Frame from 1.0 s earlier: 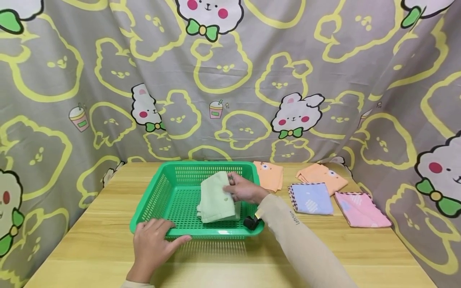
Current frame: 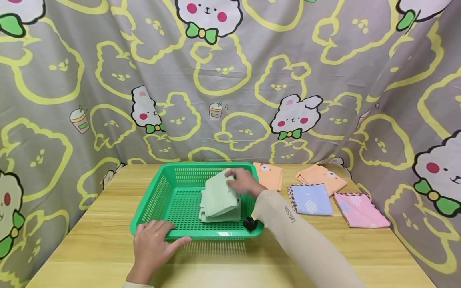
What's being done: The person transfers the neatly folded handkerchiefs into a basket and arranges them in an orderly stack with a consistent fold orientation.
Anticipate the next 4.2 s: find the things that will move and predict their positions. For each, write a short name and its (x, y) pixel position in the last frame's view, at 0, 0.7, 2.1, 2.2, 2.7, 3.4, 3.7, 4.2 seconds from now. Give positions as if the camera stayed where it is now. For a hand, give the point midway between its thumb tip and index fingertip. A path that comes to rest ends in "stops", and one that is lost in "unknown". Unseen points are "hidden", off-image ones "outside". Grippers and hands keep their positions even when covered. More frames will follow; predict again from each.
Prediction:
right hand: (225, 179) (232, 190) (230, 186) (230, 185) (232, 179) (235, 177) (249, 170) (268, 174)

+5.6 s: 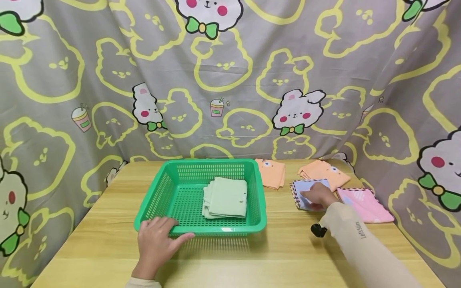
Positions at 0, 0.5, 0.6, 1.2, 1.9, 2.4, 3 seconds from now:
blue handkerchief with checkered trim: (311, 194) (310, 193) (309, 192) (300, 189) (299, 188) stops
right hand: (307, 196) (307, 199) (306, 197) (314, 197) (313, 193) (312, 186) (314, 182)

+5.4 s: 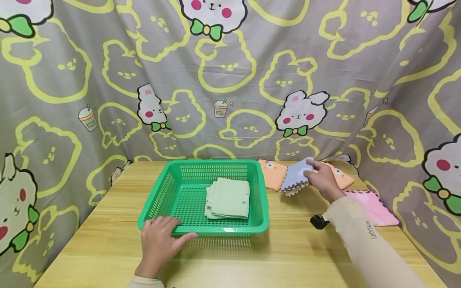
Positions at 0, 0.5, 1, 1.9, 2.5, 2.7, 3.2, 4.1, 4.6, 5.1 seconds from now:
blue handkerchief with checkered trim: (297, 176) (296, 173) (293, 172) (289, 168) (287, 165) (286, 165) (281, 164) (274, 162) (270, 162) (265, 163)
right hand: (308, 166) (306, 164) (304, 161) (300, 155) (297, 152) (296, 152) (292, 152) (283, 150) (278, 150) (273, 151)

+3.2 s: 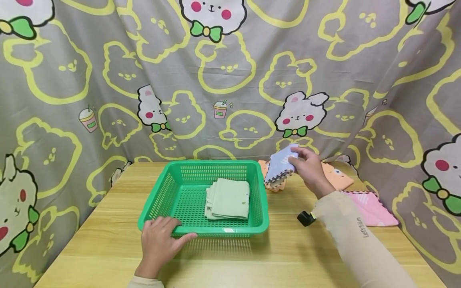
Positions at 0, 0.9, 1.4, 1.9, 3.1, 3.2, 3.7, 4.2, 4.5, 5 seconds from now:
blue handkerchief with checkered trim: (281, 165) (274, 162) (270, 162) (264, 164) (258, 166) (257, 166) (253, 167) (249, 168) (248, 168) (242, 170)
right hand: (291, 153) (282, 151) (278, 150) (272, 151) (265, 154) (264, 155) (260, 155) (256, 156) (254, 156) (248, 158)

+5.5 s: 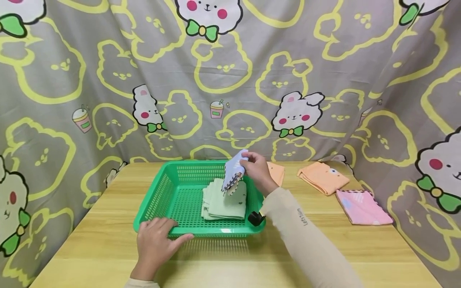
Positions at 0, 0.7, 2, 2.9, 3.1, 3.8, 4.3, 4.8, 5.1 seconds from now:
blue handkerchief with checkered trim: (234, 171) (230, 174) (219, 180) (224, 186) (224, 187) (228, 188) stops
right hand: (240, 158) (237, 162) (224, 168) (231, 174) (231, 177) (236, 178) (236, 180) stops

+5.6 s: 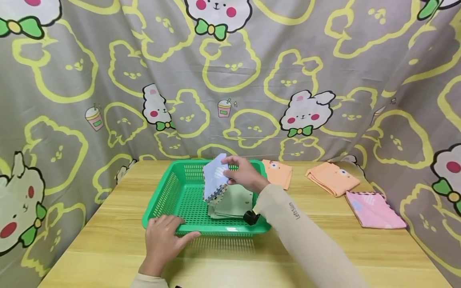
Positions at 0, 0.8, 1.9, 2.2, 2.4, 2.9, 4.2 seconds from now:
blue handkerchief with checkered trim: (217, 177) (228, 191) (232, 194) stops
right hand: (223, 169) (238, 182) (245, 191) (246, 188) (247, 187) (249, 187) (269, 168)

